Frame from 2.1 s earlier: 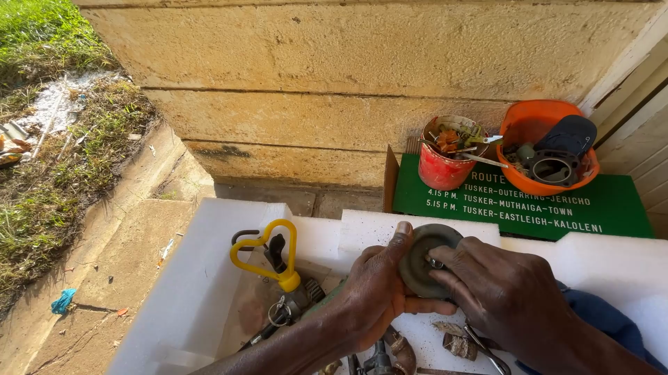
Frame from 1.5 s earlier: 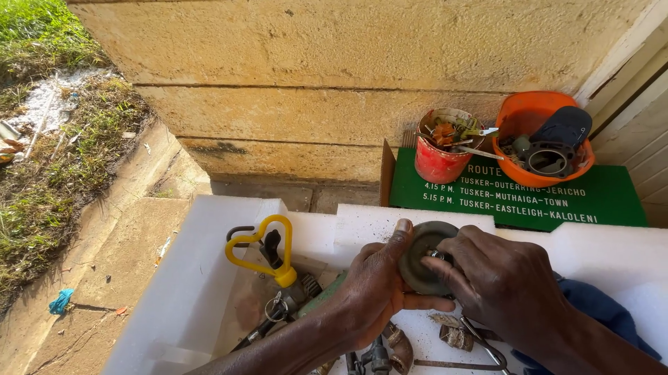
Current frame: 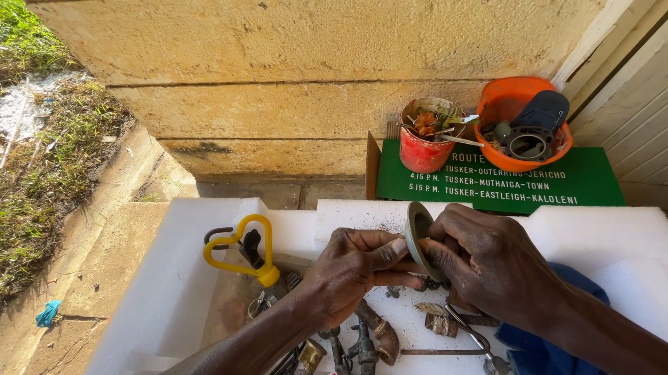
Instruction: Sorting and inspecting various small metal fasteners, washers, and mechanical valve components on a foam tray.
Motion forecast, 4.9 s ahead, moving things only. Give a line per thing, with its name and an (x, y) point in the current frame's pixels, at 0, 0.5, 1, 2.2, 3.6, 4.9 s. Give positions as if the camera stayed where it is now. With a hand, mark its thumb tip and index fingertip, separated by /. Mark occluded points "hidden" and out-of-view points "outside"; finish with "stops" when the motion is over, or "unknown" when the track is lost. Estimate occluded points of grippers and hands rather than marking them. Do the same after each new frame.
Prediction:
gray disc wheel with center nut: (421, 242) (414, 247) (391, 249) (375, 226) stops
rusty pipe elbow: (380, 333) (380, 333) (380, 333) (399, 290) (363, 339) (363, 339)
left hand: (408, 243)/(423, 253) (382, 213)/(421, 238) (390, 230)/(401, 244) (368, 204)/(390, 227) (369, 202)/(390, 228) (372, 209)/(393, 223)
right hand: (424, 245)/(441, 251) (408, 254)/(418, 247) (398, 279)/(411, 272) (413, 346)/(404, 320) outside outside

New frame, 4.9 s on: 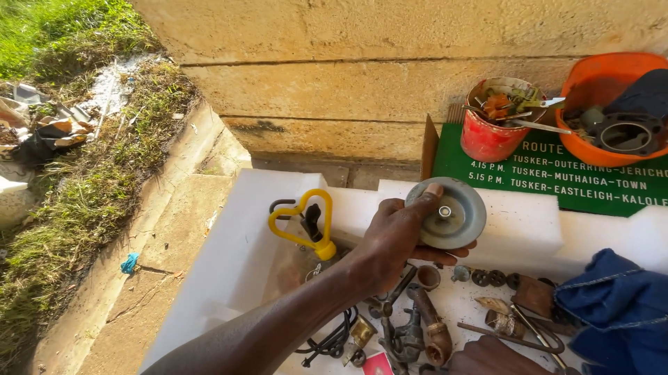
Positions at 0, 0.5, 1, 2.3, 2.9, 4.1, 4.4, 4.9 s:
gray disc wheel with center nut: (446, 213) (444, 213) (443, 212) (457, 232) (491, 288) (511, 353) stops
brass lock cylinder: (361, 332) (361, 332) (361, 332) (523, 248) (531, 258) (533, 282) (541, 269) (532, 272)
left hand: (441, 192)/(459, 209) (438, 187)/(457, 212) (437, 186)/(457, 213) (458, 208)/(469, 238) (496, 282)/(473, 305) (436, 252)/(428, 268) (443, 305)/(455, 279) (448, 286)/(447, 306)
right hand: outside (461, 325)/(453, 301) outside/(365, 343) (493, 253)/(507, 282) (494, 272)/(498, 297) (495, 288)/(505, 302) (505, 267)/(505, 280) (496, 277)/(511, 292)

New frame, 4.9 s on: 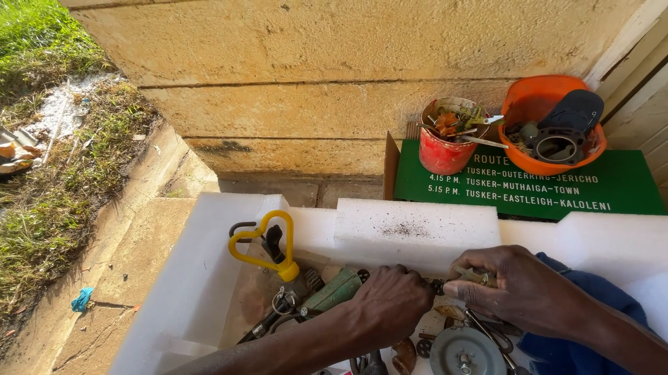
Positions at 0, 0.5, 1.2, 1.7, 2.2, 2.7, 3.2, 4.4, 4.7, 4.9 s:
brass lock cylinder: (478, 277) (484, 282) (482, 289) (490, 284) (485, 274) (466, 270) (470, 285) (470, 295) stops
small black wheel: (437, 285) (437, 281) (436, 278) (415, 241) (423, 256) (432, 271) hidden hidden hidden hidden
dark metal lever with curved handle: (340, 344) (340, 344) (340, 344) (340, 344) (340, 344) (340, 344) (340, 344) (363, 295) (364, 301) (333, 345)
left hand: (408, 296)/(406, 316) (432, 288)/(441, 277) (436, 286)/(440, 266) (427, 257)/(429, 230) (399, 222)/(411, 216) (423, 278)/(442, 265) (419, 290)/(428, 259) (360, 310)/(386, 283) (356, 299)/(390, 296) (349, 299)/(366, 299)
right hand: (446, 284)/(461, 297) (449, 290)/(450, 296) (449, 293)/(448, 303) (452, 289)/(465, 308) (448, 278)/(481, 304) (447, 274)/(451, 307) (435, 297)/(431, 302) (438, 305)/(443, 302) (436, 308)/(437, 297) (436, 302)/(443, 284)

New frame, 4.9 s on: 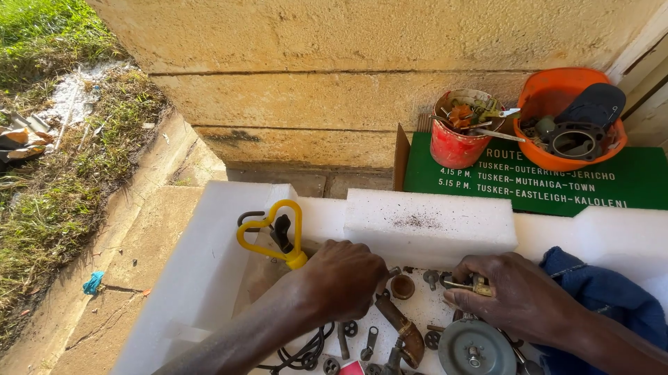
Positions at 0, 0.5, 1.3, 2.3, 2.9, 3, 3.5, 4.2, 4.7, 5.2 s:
brass lock cylinder: (479, 286) (482, 279) (504, 247) (470, 256) (477, 253) (476, 256) (475, 275) (464, 273) (467, 269) (478, 266)
rusty pipe elbow: (403, 328) (412, 346) (419, 274) (440, 305) (447, 292) (445, 293) (430, 308) (410, 295) (402, 283) (405, 284)
dark metal lever with curved handle: (342, 333) (301, 307) hidden hidden hidden hidden hidden hidden hidden hidden
left hand: (359, 289)/(376, 289) (403, 333)/(404, 328) (427, 291)/(428, 279) (460, 305)/(450, 307) (462, 274)/(478, 291) (455, 273)/(468, 277) (453, 266)/(463, 276) (444, 257)/(458, 276) (433, 254)/(446, 270) (434, 251)/(451, 266)
right hand: (447, 294)/(454, 277) (445, 289)/(456, 290) (486, 269)/(474, 244) (494, 240)/(456, 235) (480, 255)/(478, 253) (475, 259)/(484, 265) (481, 244)/(513, 314) (474, 268)/(472, 279) (482, 276)/(460, 237) (471, 286)/(467, 253)

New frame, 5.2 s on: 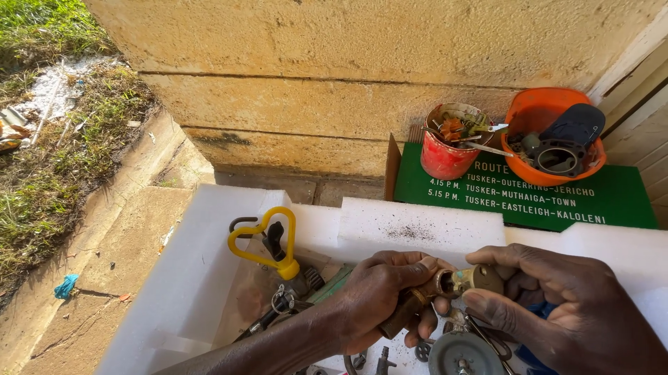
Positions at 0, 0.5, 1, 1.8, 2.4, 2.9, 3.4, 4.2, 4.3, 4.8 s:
brass lock cylinder: (477, 281) (454, 269) (455, 266) (492, 313) (476, 281) (484, 269) (485, 270) (471, 266) (469, 264) (464, 277)
rusty pipe elbow: (414, 302) (409, 302) (408, 300) (412, 281) (428, 282) (438, 289) (441, 288) (444, 283) (442, 280) (433, 296)
left hand: (434, 265)/(452, 281) (438, 244)/(457, 287) (437, 242)/(447, 288) (397, 219)/(424, 281) (412, 234)/(438, 301) (434, 243)/(424, 319) (428, 238)/(411, 309) (456, 288)/(452, 304) (458, 284)/(452, 301) (465, 304)/(452, 295)
right hand: (470, 301)/(466, 268) (456, 297)/(448, 249) (458, 284)/(448, 250) (480, 337)/(484, 279) (469, 304)/(478, 247) (489, 295)/(472, 239) (481, 287)/(471, 251) (495, 269)/(464, 243) (492, 267)/(461, 237) (463, 286)/(456, 284)

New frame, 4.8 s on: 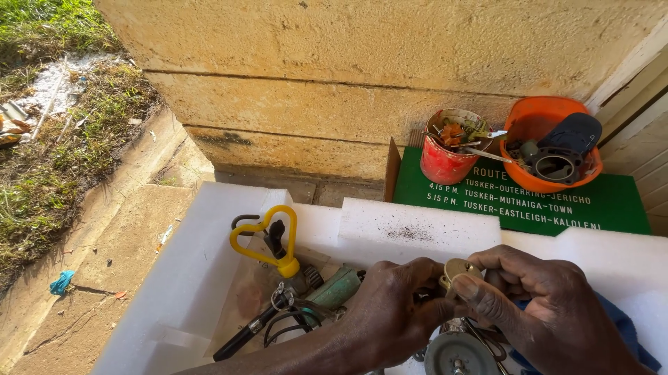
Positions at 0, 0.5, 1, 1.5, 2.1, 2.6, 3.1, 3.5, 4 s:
brass lock cylinder: (460, 276) (455, 269) (454, 277) (460, 284) (438, 260) (423, 274) (431, 306) (424, 304) (416, 288)
rusty pipe elbow: (430, 294) (426, 285) (423, 291) (427, 294) (412, 276) (405, 292) (407, 315) (401, 307) (404, 316)
left hand: (461, 302)/(449, 293) (456, 293)/(451, 277) (465, 304)/(445, 293) (449, 310)/(442, 298) (451, 291)/(442, 277) (432, 310)/(428, 267) (432, 341)/(435, 321) (420, 338)/(423, 313) (417, 321)/(421, 303)
right hand: (459, 284)/(453, 283) (492, 281)/(470, 228) (464, 295)/(464, 262) (456, 304)/(457, 273) (487, 254)/(469, 242) (468, 278)/(452, 253) (432, 323)/(424, 304) (442, 292)/(435, 303) (425, 357)/(427, 350)

